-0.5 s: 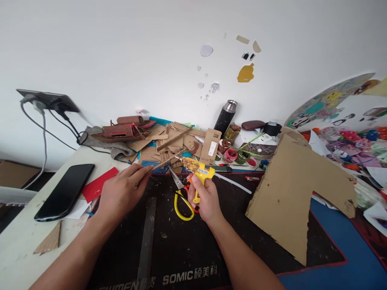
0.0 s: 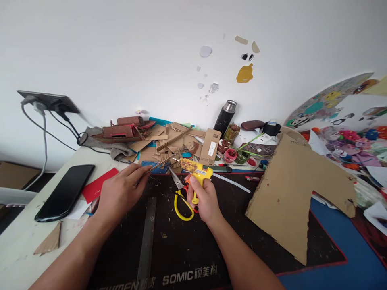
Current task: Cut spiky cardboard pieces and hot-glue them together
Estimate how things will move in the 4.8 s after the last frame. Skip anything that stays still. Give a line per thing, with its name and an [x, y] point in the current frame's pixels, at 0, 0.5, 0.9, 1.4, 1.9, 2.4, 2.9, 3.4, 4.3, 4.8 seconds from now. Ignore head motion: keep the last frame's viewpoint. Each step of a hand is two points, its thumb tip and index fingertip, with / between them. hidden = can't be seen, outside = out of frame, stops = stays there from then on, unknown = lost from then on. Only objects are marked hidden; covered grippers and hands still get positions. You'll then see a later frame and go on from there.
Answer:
spiky cardboard cutout: [162, 163] [155, 155] [163, 171] [166, 183] [182, 172] [162, 166] [145, 171] [142, 174] stops
yellow hot glue gun: [198, 172] [208, 167] [209, 170] [206, 175] [219, 175] [198, 180] [190, 179] [181, 173] [180, 177] [181, 177]
left hand: [148, 172]/[152, 168] [140, 165]/[134, 163] [146, 173]/[143, 170] [151, 177]/[152, 172] [149, 210]/[167, 181] [153, 170]/[154, 164] [134, 161]/[135, 158] [135, 162]/[134, 158] [136, 165]/[134, 157] [135, 165]/[131, 159]
right hand: [191, 175]/[185, 182] [203, 169]/[196, 174] [208, 168]/[196, 175] [195, 174]/[195, 184] [216, 164]/[211, 181] [190, 177]/[188, 193] [180, 181]/[180, 184] [173, 178]/[175, 182] [168, 188]/[175, 192] [171, 186]/[176, 190]

